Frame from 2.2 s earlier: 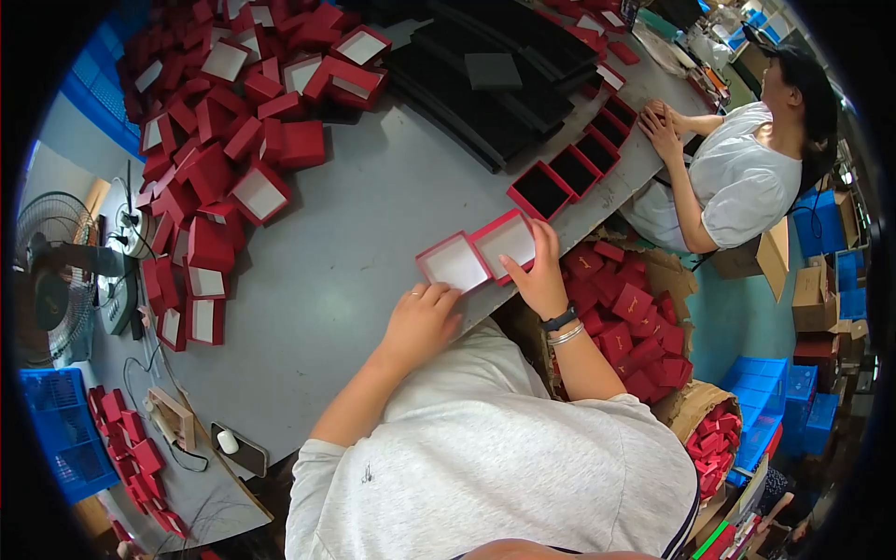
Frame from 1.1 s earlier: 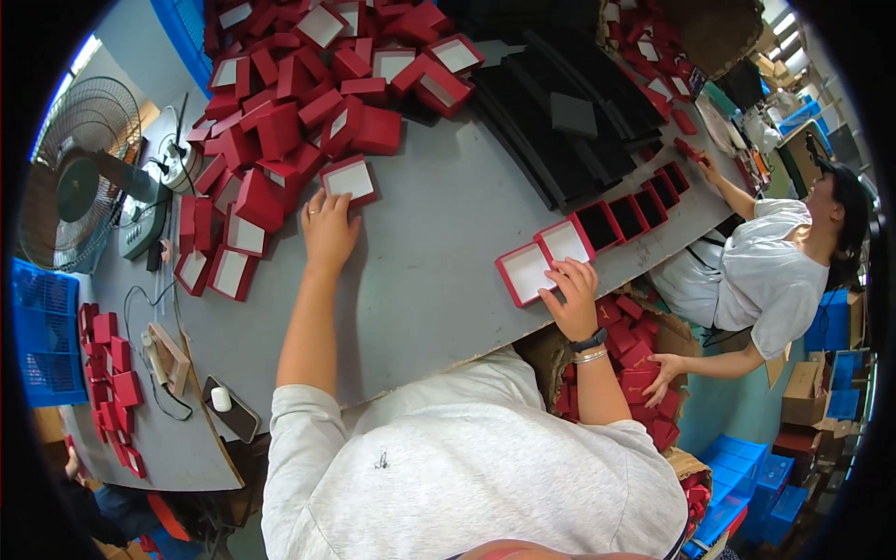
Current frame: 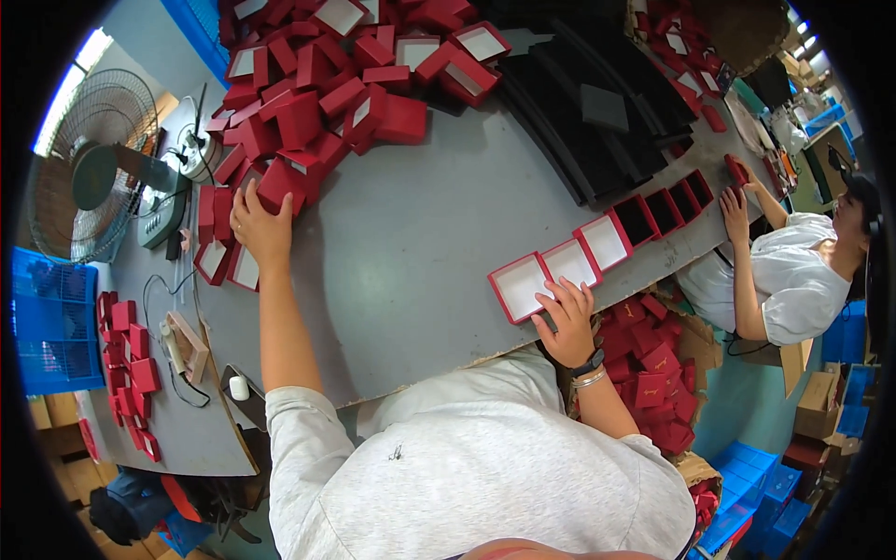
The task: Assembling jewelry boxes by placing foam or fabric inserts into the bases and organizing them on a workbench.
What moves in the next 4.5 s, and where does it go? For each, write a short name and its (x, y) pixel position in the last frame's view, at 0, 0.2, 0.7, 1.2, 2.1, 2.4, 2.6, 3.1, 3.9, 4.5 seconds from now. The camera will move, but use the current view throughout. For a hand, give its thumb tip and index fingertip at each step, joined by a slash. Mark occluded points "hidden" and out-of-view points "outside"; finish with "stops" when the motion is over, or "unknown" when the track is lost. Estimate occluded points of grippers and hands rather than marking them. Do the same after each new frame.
red box base with white interior: (280, 186) (276, 185) (468, 316) (480, 315) (479, 319) (472, 313) (469, 305) (448, 338) stops
red box base with white interior: (263, 224) (263, 224) (263, 224) (263, 224) (404, 347) (420, 337) (419, 329) (389, 347) stops
red box base with white interior: (246, 267) (246, 267) (246, 267) (246, 267) (351, 358) (369, 351) stops
square black foam insert: (603, 108) (603, 108) (603, 108) (603, 108) (603, 108) (603, 108) (603, 108) (603, 108) (552, 183) (302, 331)
long black foam strip: hidden hidden hidden hidden hidden hidden hidden hidden (490, 162) (446, 303)
long black foam strip: hidden hidden hidden hidden hidden hidden hidden hidden (483, 149) (444, 298)
left hand: (281, 196)/(245, 182) (286, 192)/(258, 179) (491, 361)/(506, 324) (321, 273)/(292, 252) (401, 383)/(390, 378) (418, 376)/(408, 368) (419, 370)/(410, 360) (393, 368)/(366, 338) (365, 351)/(329, 312) (295, 353)/(285, 331)
right hand: (535, 318)/(538, 296) (538, 312)/(541, 291) (511, 328)/(510, 304) (512, 325)/(505, 307) (489, 354)/(490, 325) (489, 345)/(488, 326) (495, 335)/(489, 320) (624, 157)/(665, 138) (606, 238)/(619, 172) (543, 311)/(521, 253)

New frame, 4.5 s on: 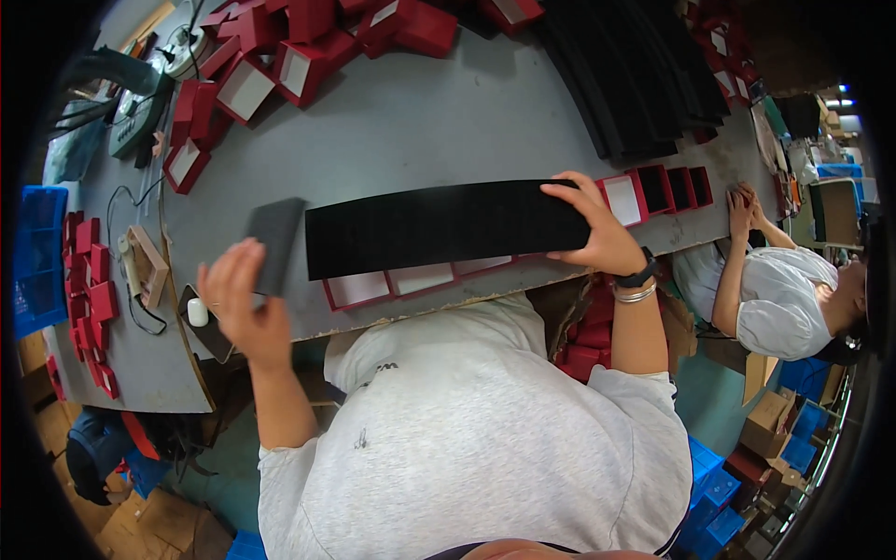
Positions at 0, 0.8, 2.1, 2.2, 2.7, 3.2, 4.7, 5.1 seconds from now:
square black foam insert: (274, 245) (243, 248) stops
long black foam strip: (445, 231) (555, 229) (572, 203) (567, 203) (569, 207) (530, 231) (497, 231) (497, 231)
long black foam strip: (445, 224) (538, 229) (488, 109) (404, 72) (372, 109) stops
left hand: (263, 272)/(255, 244) (463, 285)/(476, 221) (404, 194)/(388, 130) (336, 172)/(321, 120) (476, 266)/(491, 189) (472, 273)/(492, 208) (588, 252)/(599, 212) (586, 252)/(596, 216)
right hand: (551, 258)/(541, 190) (620, 260)/(617, 205) (623, 218)/(640, 171) (626, 218)/(625, 166) (625, 220)/(601, 163) (628, 223)/(609, 166) (622, 237)/(614, 179) (599, 251)/(619, 201)

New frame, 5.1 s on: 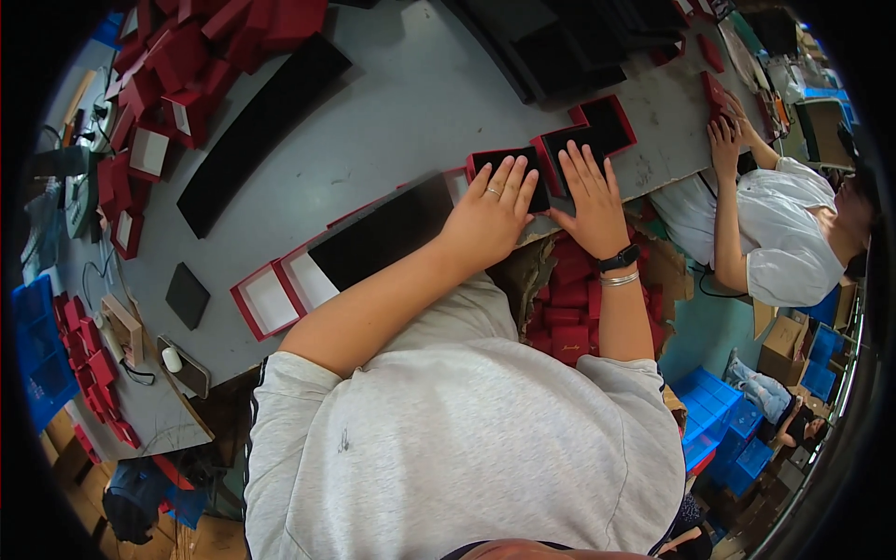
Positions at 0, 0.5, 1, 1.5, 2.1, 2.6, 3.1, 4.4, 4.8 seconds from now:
red box base with white interior: (567, 157) (567, 152) (566, 154) (563, 154) (636, 128) stops
red box base with white interior: (505, 179) (506, 170) (503, 168) (498, 168) (502, 162) (505, 172) (507, 168) (597, 139) (597, 139)
left hand: (527, 216)/(531, 174) (518, 217)/(539, 177) (507, 218)/(539, 182) (506, 212)/(523, 184) (506, 218)/(512, 198) (449, 254)/(453, 226) (288, 287)/(282, 273) (390, 278)/(368, 217) (389, 275)/(375, 218)
right hand: (549, 209)/(558, 150) (548, 204)/(553, 148) (552, 208)/(562, 172) (548, 202)/(569, 155) (520, 183)/(517, 154) (533, 185)/(528, 160) (526, 218)/(524, 201) (439, 195)/(468, 138) (480, 189)/(490, 150)

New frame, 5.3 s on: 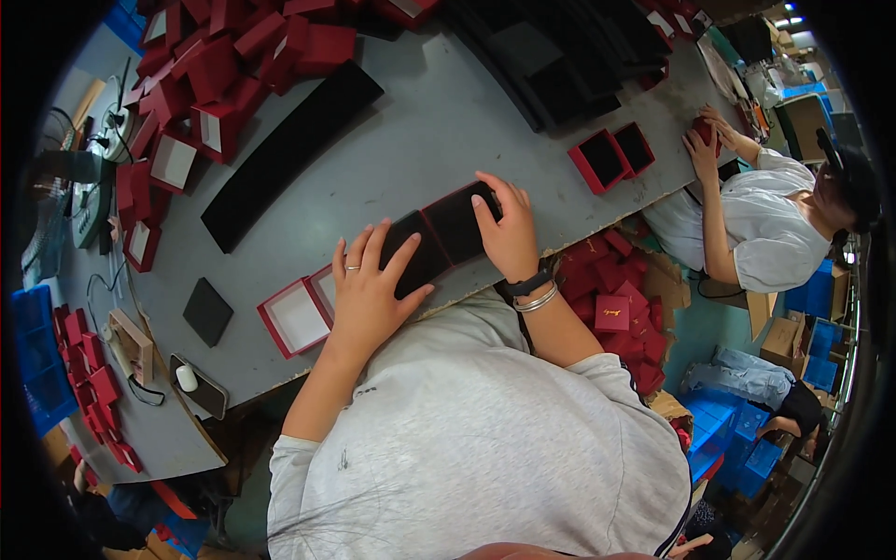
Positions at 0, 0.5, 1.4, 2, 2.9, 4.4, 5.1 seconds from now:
red box base with white interior: (463, 221) (461, 222) (468, 223) (467, 220) (473, 217) (612, 152) (609, 157)
red box base with white interior: (406, 252) (405, 251) (407, 247) (404, 244) (409, 242) (579, 178) (571, 187)
square black foam insert: (207, 311) (207, 311) (207, 311) (207, 311) (207, 311) (212, 308) (308, 330)
long black foam strip: (409, 251) (407, 249) (406, 245) (404, 243) (408, 241) (582, 177) (576, 184)
left hand: (422, 289)/(414, 237) (426, 287)/(418, 235) (417, 317)/(418, 270) (432, 294)/(437, 239) (423, 294)/(422, 271) (227, 317)/(186, 299) (328, 365)/(283, 310)
right hand: (474, 202)/(478, 174) (455, 243)/(479, 191) (473, 278)/(471, 248) (462, 276)/(452, 239) (467, 262)/(465, 249) (610, 193)/(598, 180) (353, 347)/(317, 313)

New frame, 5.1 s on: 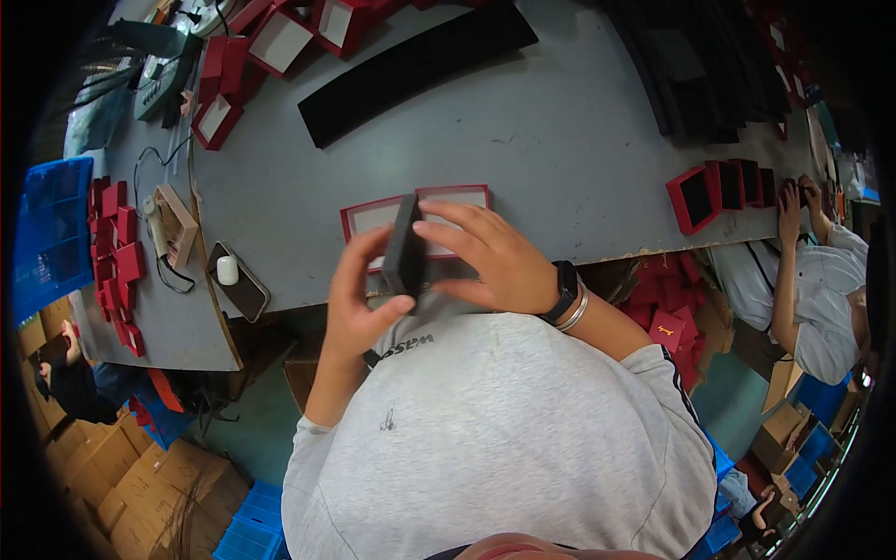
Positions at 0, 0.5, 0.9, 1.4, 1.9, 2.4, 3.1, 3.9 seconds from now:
red box base with white interior: (455, 217) (455, 217) (460, 218) (462, 210) (468, 214) (469, 219) (662, 181) (662, 181)
red box base with white interior: (372, 228) (372, 228) (380, 231) (383, 232) (384, 232) (392, 230) (409, 233) hidden
square black foam insert: (406, 249) (489, 214) (461, 215) (462, 208) (468, 214) (469, 219) (665, 180) (665, 180)
long black foam strip: (414, 67) (414, 67) (414, 67) (414, 67) (414, 67) (414, 67) (414, 67) (473, 212)
left hand: (410, 294)/(373, 222) (436, 261)/(407, 181) (455, 258)/(429, 174) (461, 253)/(435, 179) (465, 259)/(440, 183) (466, 259)/(439, 182) (359, 144)/(326, 90) (390, 280)/(358, 213)
right hand: (441, 282)/(421, 234) (486, 211)/(508, 163) (464, 205)/(482, 158) (482, 251)/(484, 204) (497, 263)/(495, 234) (475, 258)/(484, 204) (586, 212)/(575, 196) (458, 262)/(415, 194)

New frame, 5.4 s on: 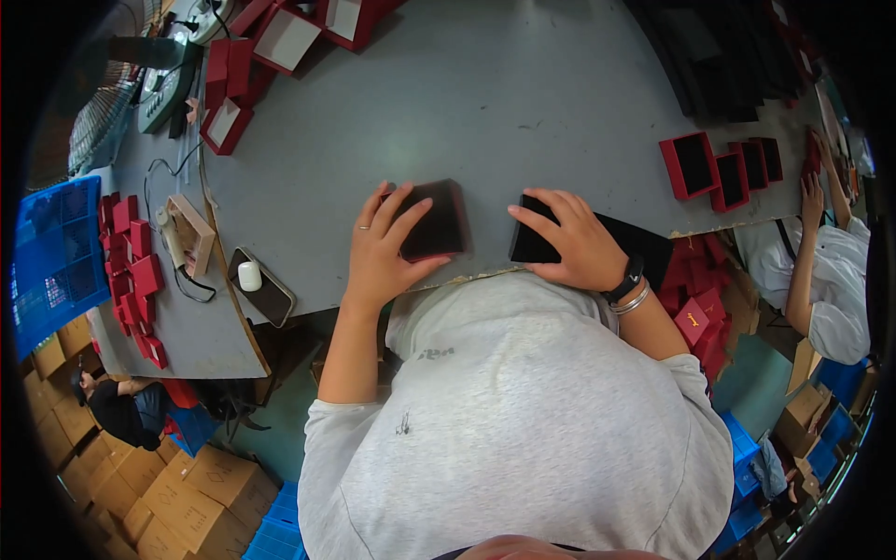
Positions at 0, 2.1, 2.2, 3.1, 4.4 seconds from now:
red box base with white interior: (430, 221) (642, 171) (649, 173) (676, 172) (676, 172)
long black foam strip: (588, 242) (642, 295) (643, 294) (554, 184) (546, 189)
red box base with white interior: (287, 39) (287, 39) (287, 39) (287, 39) (319, 174)
red box base with white interior: (347, 18) (347, 18) (347, 18) (342, 16) (412, 175)
red box base with white interior: hidden hidden hidden outside (472, 82)
left hand: (447, 261)/(428, 199) (615, 213)/(635, 176) (630, 216)/(652, 179) (365, 39)/(353, 32) (374, 234)/(374, 187)
right hand: (526, 265)/(504, 211) (548, 339)/(582, 288) (548, 340)/(584, 292) (496, 199)/(511, 127) (514, 119)/(528, 108)

